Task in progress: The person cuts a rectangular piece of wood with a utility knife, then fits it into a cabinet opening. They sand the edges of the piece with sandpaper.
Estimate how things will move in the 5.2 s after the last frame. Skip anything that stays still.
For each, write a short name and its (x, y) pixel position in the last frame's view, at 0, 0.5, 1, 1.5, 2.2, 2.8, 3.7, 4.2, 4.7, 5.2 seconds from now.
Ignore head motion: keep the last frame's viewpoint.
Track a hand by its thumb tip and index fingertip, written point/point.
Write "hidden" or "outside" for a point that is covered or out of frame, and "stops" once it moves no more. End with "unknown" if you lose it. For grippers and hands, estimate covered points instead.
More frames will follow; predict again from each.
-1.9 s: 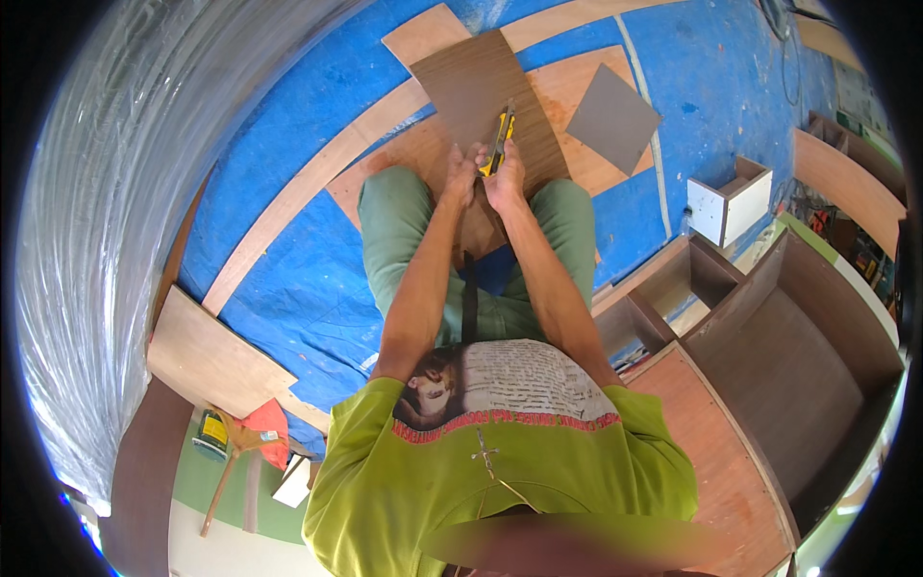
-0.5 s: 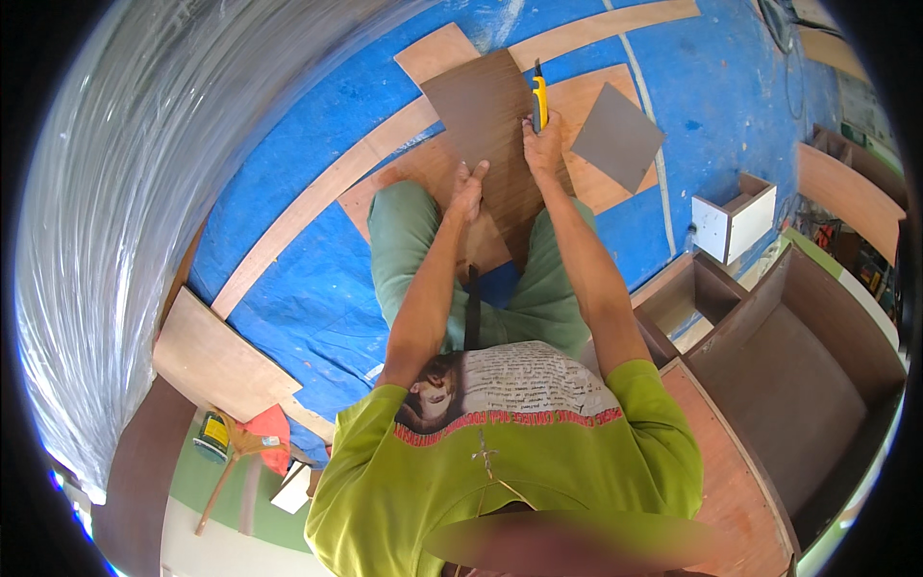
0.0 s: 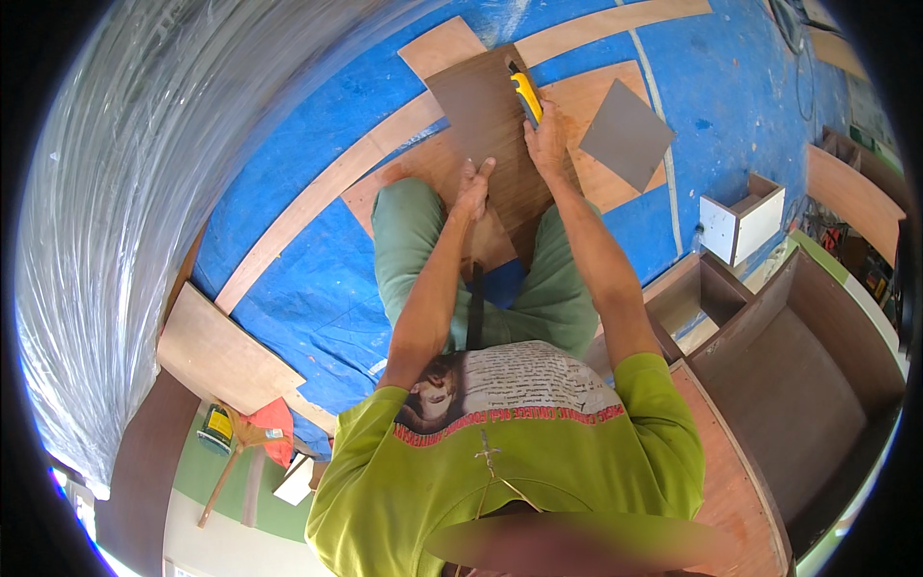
brown wood-grain laminate sheet: (502, 136) (503, 133) (501, 132) (503, 135) (503, 137) (516, 134) (611, 240) (629, 268) (640, 292) (666, 329)
yellow utility knife: (526, 95) (531, 100) (528, 98) (560, 143) (557, 132) (557, 113) (687, 201) (685, 256) (685, 279) (666, 321)
left hand: (491, 158)/(486, 149) (490, 159)/(484, 148) (490, 159)/(485, 152) (490, 159)/(484, 155) (490, 160)/(481, 154) (516, 163)/(500, 140) (591, 280)/(606, 248) (597, 295)/(615, 278) (596, 317)/(610, 308) (582, 352)/(622, 357)
right hand: (527, 120)/(540, 102) (528, 122)/(542, 105) (523, 120)/(538, 107) (563, 158)/(575, 142) (560, 146)/(572, 127) (546, 123)/(561, 114) (660, 208)/(648, 205) (672, 256)/(666, 242) (671, 277)/(662, 269) (670, 312)/(659, 307)

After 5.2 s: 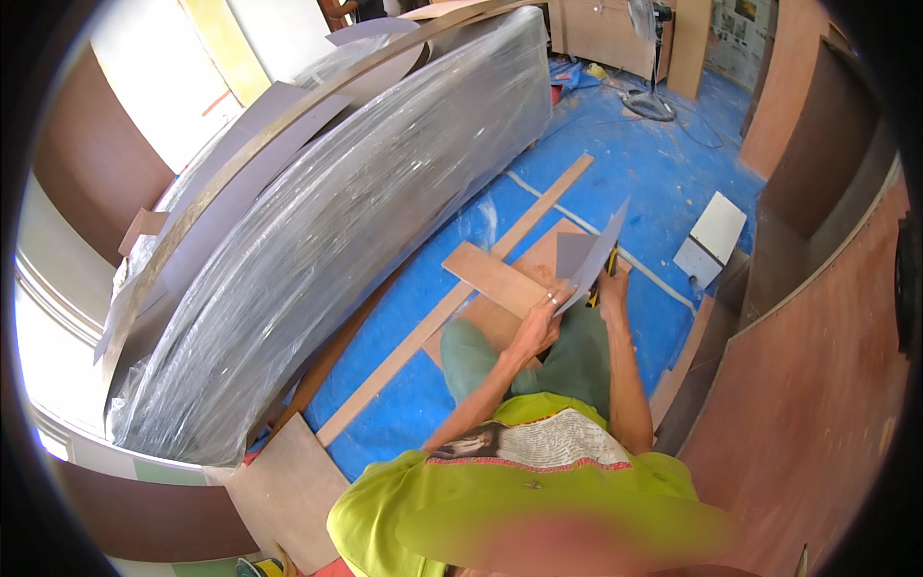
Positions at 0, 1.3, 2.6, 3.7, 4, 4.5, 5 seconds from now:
brown wood-grain laminate sheet: (594, 263) (524, 225) (516, 212) stops
yellow utility knife: (607, 271) (552, 234) (578, 209) (575, 206) (600, 187) (567, 189) (559, 190)
left hand: (558, 313)/(573, 289) (501, 245)/(503, 231) (489, 227)/(491, 214) (493, 230)/(493, 219) (491, 232)/(492, 223) (498, 236)/(499, 227) (505, 237)/(506, 226)
right hand: (596, 260)/(591, 266) (570, 212)/(564, 207) (572, 223)/(587, 201) (570, 217)/(582, 197) (589, 199)/(604, 181) (556, 196)/(565, 182) (559, 198)/(559, 181)

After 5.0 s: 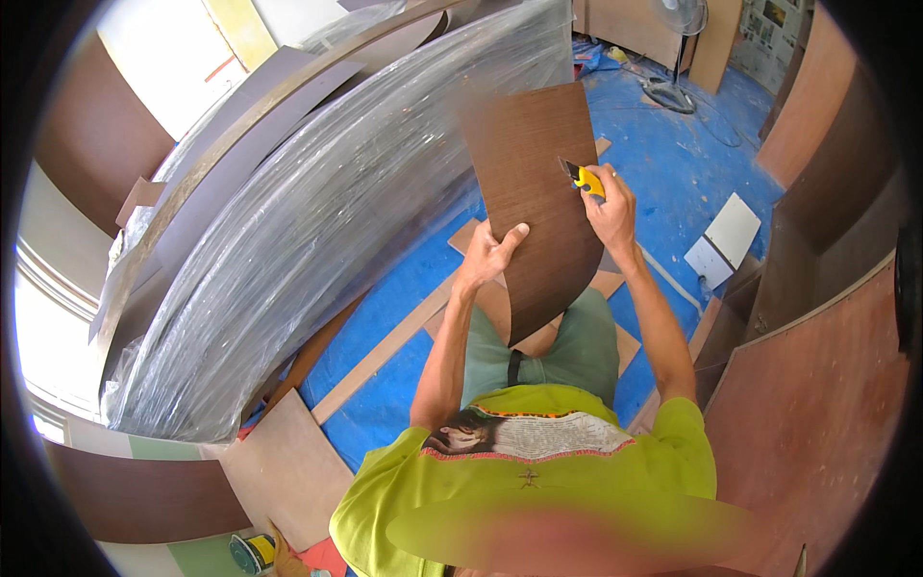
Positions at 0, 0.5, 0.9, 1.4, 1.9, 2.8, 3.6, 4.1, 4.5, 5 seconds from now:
brown wood-grain laminate sheet: (539, 199) (529, 201) (516, 200) (499, 165) (494, 168) (589, 204) (592, 74) outside (210, 75) (124, 199)
yellow utility knife: (586, 180) (576, 178) (565, 171) (551, 201) (548, 212) (646, 201) (685, 110) (640, 161) (403, 247) (326, 147)
left hand: (524, 227)/(525, 214) (516, 226)/(515, 213) (506, 225)/(504, 213) (492, 210)/(489, 199) (495, 209)/(494, 200) (568, 237)/(566, 222) (569, 93)/(562, 97) outside (177, 101)/(197, 97) (104, 233)/(117, 232)
right hand: (584, 189)/(587, 171) (557, 180)/(560, 180) (543, 166)/(542, 170) (555, 180)/(548, 181) (553, 200)/(544, 206) (621, 197)/(643, 188) (674, 96)/(675, 107) (624, 138)/(623, 147) (396, 227)/(391, 243) (308, 144)/(325, 145)

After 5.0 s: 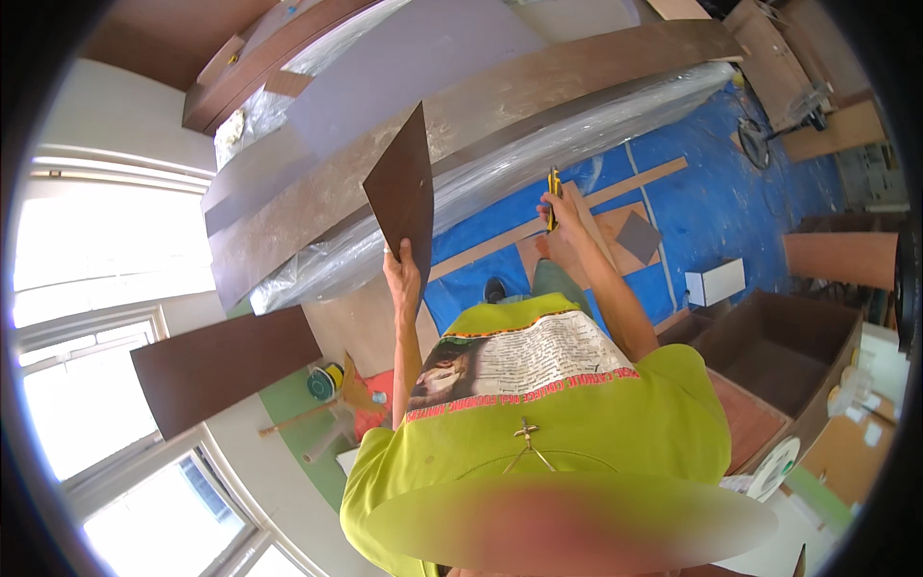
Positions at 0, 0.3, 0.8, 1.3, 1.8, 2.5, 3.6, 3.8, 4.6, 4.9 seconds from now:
brown wood-grain laminate sheet: (408, 205) (407, 231) (471, 196) (433, 210) (387, 243) (388, 258) (261, 408) (242, 406) (226, 380) (212, 403)
yellow utility knife: (552, 201) (522, 218) (549, 207) (513, 259) (508, 266) (512, 266) (450, 269) (403, 287) (315, 285) (240, 250)
left hand: (404, 240)/(401, 229) (409, 262)/(400, 249) (458, 239)/(456, 226) (411, 255)/(411, 241) (375, 276)/(378, 265) (383, 290)/(380, 276) (273, 429)/(270, 426) (256, 427)/(255, 426) (232, 403)/(232, 401) (222, 423)/(222, 421)
right hand: (544, 196)/(547, 190) (514, 215)/(519, 205) (542, 208)/(546, 196) (503, 252)/(507, 247) (499, 269)/(508, 255) (504, 269)/(511, 256) (446, 275)/(450, 262) (400, 292)/(405, 283) (315, 284)/(323, 280) (250, 261)/(254, 239)

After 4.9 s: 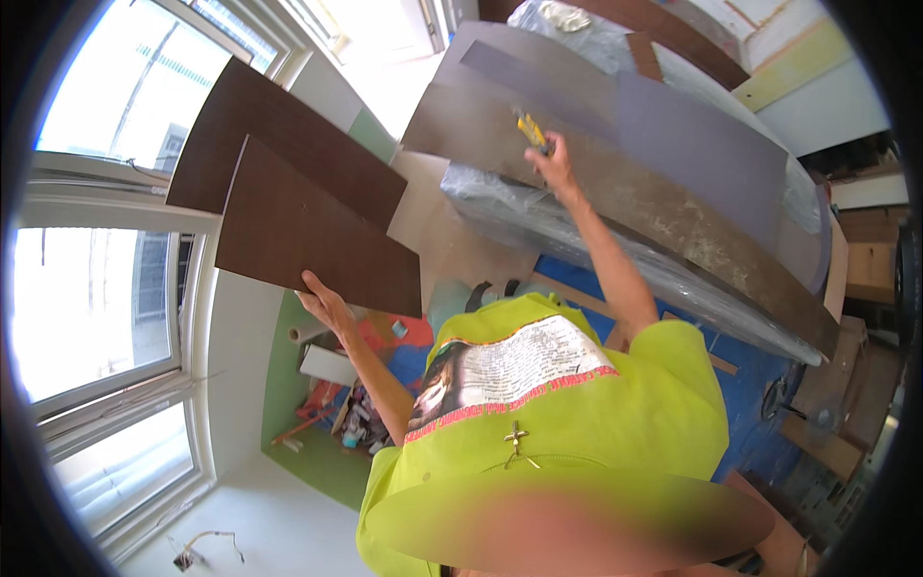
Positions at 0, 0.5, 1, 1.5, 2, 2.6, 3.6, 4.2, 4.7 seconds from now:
brown wood-grain laminate sheet: (309, 234) (280, 142) (282, 31) outside outside outside outside outside outside
yellow utility knife: (532, 134) (513, 69) (517, 69) (505, 69) (505, 69) (505, 69) hidden hidden hidden
left hand: (307, 273)/(297, 264) (269, 178)/(267, 176) (267, 58)/(274, 55) outside outside outside outside outside outside
right hand: (527, 153)/(541, 139) (509, 79)/(528, 78) (510, 74)/(534, 71) (415, 5)/outside outside outside outside (727, 38)/(723, 42) (715, 27)/(713, 29)

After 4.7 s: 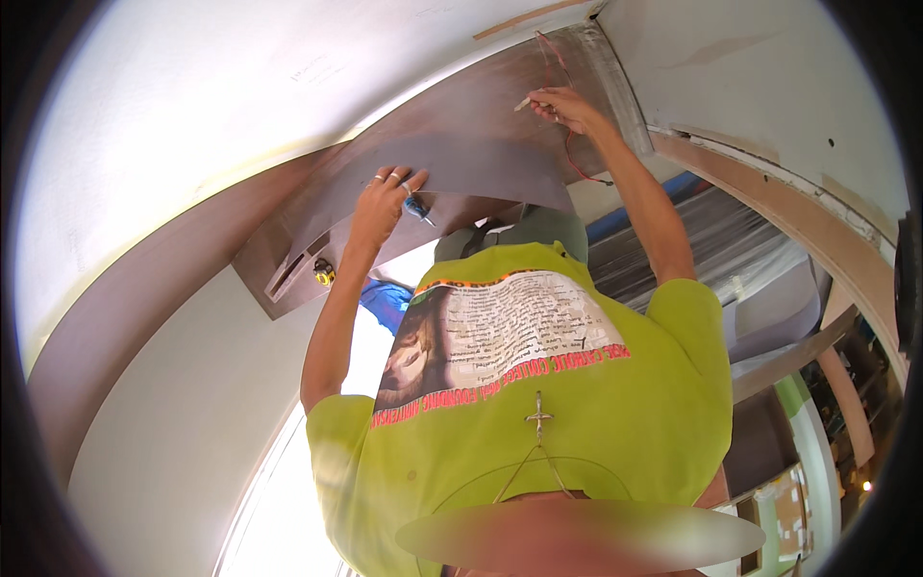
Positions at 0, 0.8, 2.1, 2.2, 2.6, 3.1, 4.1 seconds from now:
brown wood-grain laminate sheet: (440, 170) (457, 148) (475, 128) (477, 130) (504, 115) (506, 115) (498, 110)
red wire with white connector: (551, 110) (557, 108) (569, 98) (569, 98) (550, 125) (560, 116) (560, 123)
left hand: (396, 196)/(424, 173) (450, 146)/(473, 127) (501, 119)/(513, 110) (505, 119)/(515, 110) (504, 101)/(505, 93) (533, 100)/(532, 89) (534, 70)/(529, 59)
right hand: (532, 95)/(532, 100) (539, 110)/(542, 114) (584, 61)/(585, 65) (600, 94)/(594, 99) (543, 120)/(541, 130) (551, 110)/(546, 117) (548, 112)/(549, 112)

